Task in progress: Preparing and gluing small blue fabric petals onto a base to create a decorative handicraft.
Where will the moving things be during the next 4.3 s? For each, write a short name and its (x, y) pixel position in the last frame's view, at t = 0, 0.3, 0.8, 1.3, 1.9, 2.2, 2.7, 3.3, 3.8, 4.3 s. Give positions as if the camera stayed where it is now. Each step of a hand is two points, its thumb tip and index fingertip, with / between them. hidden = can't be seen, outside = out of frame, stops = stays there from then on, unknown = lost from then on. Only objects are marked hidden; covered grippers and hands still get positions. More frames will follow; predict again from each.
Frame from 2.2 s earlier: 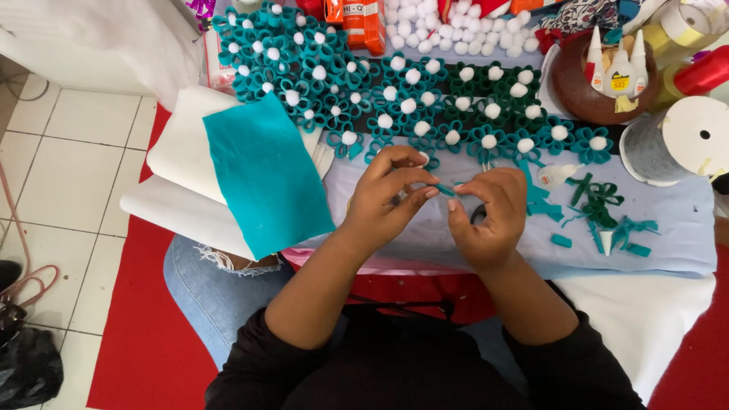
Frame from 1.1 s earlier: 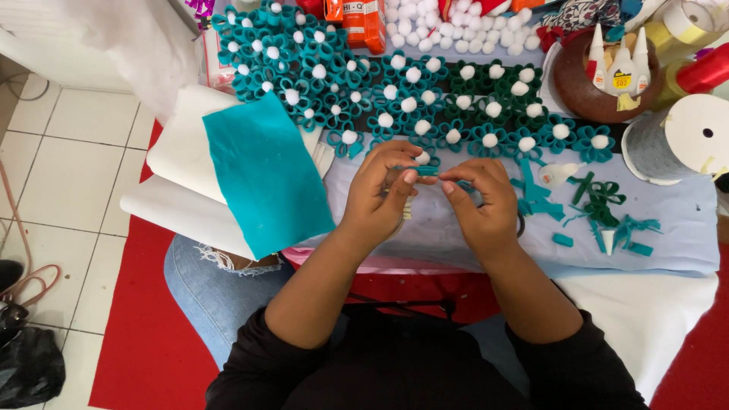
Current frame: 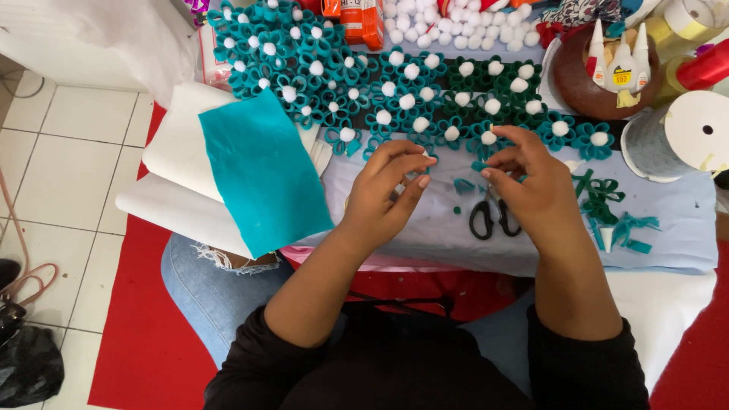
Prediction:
small teal felt strip: hidden (527, 182) (527, 182) (526, 181) (429, 181) (428, 200) (435, 196) (432, 199) (444, 187) (441, 191)
left hand: (425, 174)/(433, 160) (423, 178)/(433, 165) (424, 178)/(436, 171) (430, 185)/(439, 177) (430, 189)/(439, 186) (425, 183)/(437, 179) (429, 186)/(441, 175) (421, 203)/(447, 182) (437, 188)/(439, 183) (434, 188)/(436, 188)
right hand: (487, 171)/(497, 132) (554, 160)/(544, 129) (523, 183)/(507, 143) (530, 162)/(541, 125) (443, 206)/(452, 213) (433, 211)/(441, 210) (435, 200)/(462, 177) (436, 198)/(442, 199) (448, 190)/(481, 145) (439, 201)/(474, 151)

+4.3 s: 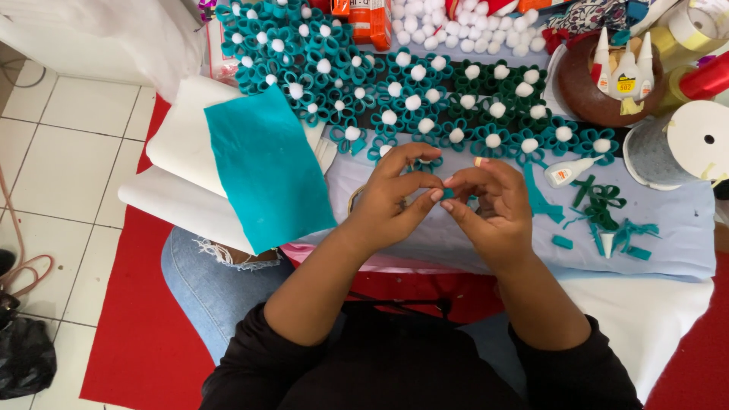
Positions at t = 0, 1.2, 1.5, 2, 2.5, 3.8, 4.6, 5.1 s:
small teal felt strip: (448, 192) (454, 186) (454, 187) (448, 187) (437, 187) (436, 189) (437, 182) (434, 188)
left hand: (440, 190)/(443, 190) (444, 186)/(442, 180) (445, 186)/(442, 181) (445, 188)/(445, 183) (440, 187)/(440, 184) (440, 188)/(439, 186) (440, 181)/(438, 175) (442, 187)/(444, 183)
right hand: (444, 203)/(481, 154) (466, 188)/(501, 153) (464, 187)/(499, 152) (462, 188)/(494, 152) (447, 191)/(481, 166) (450, 186)/(450, 188) stops

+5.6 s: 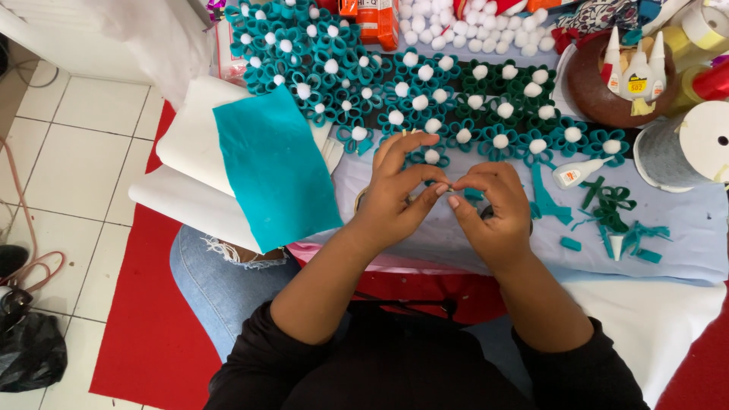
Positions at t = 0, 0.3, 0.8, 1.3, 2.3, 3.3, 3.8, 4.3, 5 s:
small teal felt strip: (442, 186) (442, 187) (447, 192) (445, 196) (454, 195) (458, 188) (464, 192) (519, 183) (515, 180)
left hand: (445, 183)/(447, 181) (448, 183)/(448, 183) (444, 183)/(445, 186) (447, 188)/(446, 191) (457, 206)/(445, 189) (456, 194)/(449, 179) (438, 170)/(444, 158) (432, 172)/(442, 165) (434, 171)/(443, 164)
right hand: (455, 189)/(453, 187) (455, 185)/(454, 187) (458, 188)/(452, 190) (452, 192)/(450, 192) (473, 190)/(474, 184) (468, 188)/(467, 191) (480, 189)/(479, 188) (552, 176)/(535, 176) (519, 176)/(524, 186)

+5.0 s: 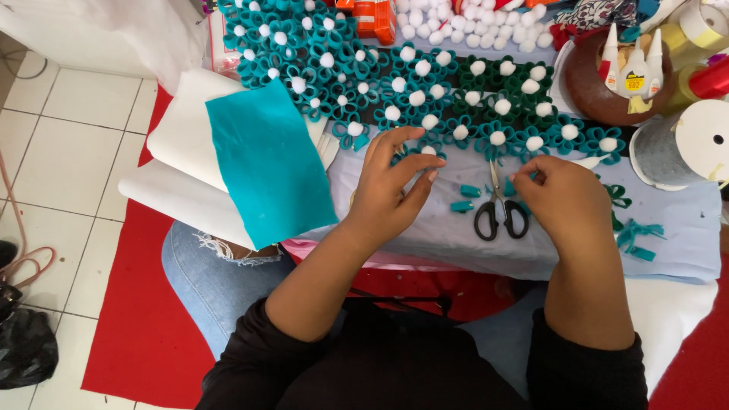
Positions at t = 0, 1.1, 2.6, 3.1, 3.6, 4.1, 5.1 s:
small teal felt strip: (513, 179) (499, 180) (462, 196) (445, 188) (445, 192) (443, 189) (445, 183)
left hand: (431, 170)/(440, 163) (432, 171)/(441, 162) (443, 181)/(447, 174) (448, 188)/(445, 169) stops
right hand: (517, 175)/(521, 185) (500, 187)/(508, 185) (463, 185)/(460, 181) (460, 190)/(451, 181) (457, 187)/(450, 181) (455, 187)/(449, 182) (465, 195)/(471, 170)

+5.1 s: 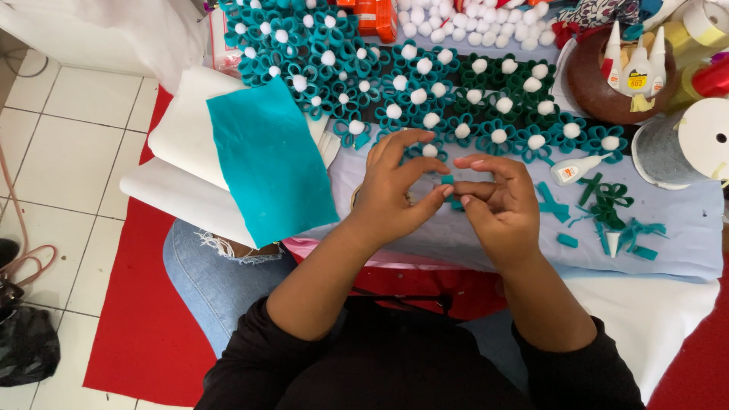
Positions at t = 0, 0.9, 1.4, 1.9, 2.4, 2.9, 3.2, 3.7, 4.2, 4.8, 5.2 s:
small teal felt strip: (448, 181) (450, 187) (456, 184) (448, 183) (462, 200) (451, 201) (445, 202) (437, 182) stops
left hand: (450, 185)/(446, 171) (453, 191)/(451, 178) (452, 188)/(447, 183) (452, 186)/(448, 179) (465, 224)/(459, 222) (465, 227)/(462, 223) (456, 207)/(454, 203) (444, 183)/(441, 181) (447, 188)/(445, 184) stops
right hand: (467, 193)/(474, 168) (464, 186)/(464, 184) (463, 181)/(461, 177) (461, 178)/(460, 177) (484, 166)/(478, 157) (469, 172)/(467, 170) (485, 177)/(483, 177) (454, 188)/(457, 185) (455, 187)/(458, 183) (450, 186)/(455, 178) (448, 186)/(451, 183)

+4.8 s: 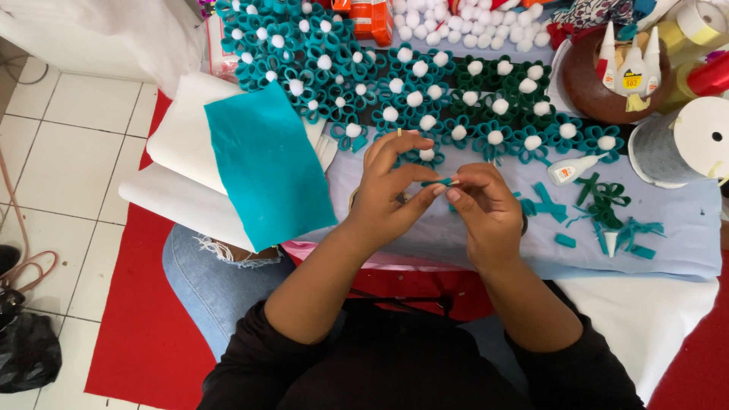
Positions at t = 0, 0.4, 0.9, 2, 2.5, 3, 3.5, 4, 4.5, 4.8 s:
small teal felt strip: (439, 182) (435, 184) (440, 182) (439, 186) (445, 196) (451, 189) (457, 186) (452, 191) (461, 199) (461, 199)
left hand: (443, 183)/(441, 181) (443, 185)/(445, 179) (437, 178)/(441, 175) (435, 178)/(440, 185) (450, 205)/(450, 176) (448, 192)/(438, 182) (445, 183)/(438, 182) (430, 167)/(435, 158) (427, 169)/(437, 164) (428, 170)/(438, 164)
right hand: (448, 187)/(453, 179) (446, 186)/(450, 184) (446, 184)/(447, 179) (448, 183)/(444, 183) (447, 205)/(459, 193) (450, 196)/(458, 178) (453, 188)/(458, 180) (467, 186)/(464, 186) (542, 177)/(538, 184) (510, 183)/(520, 197)

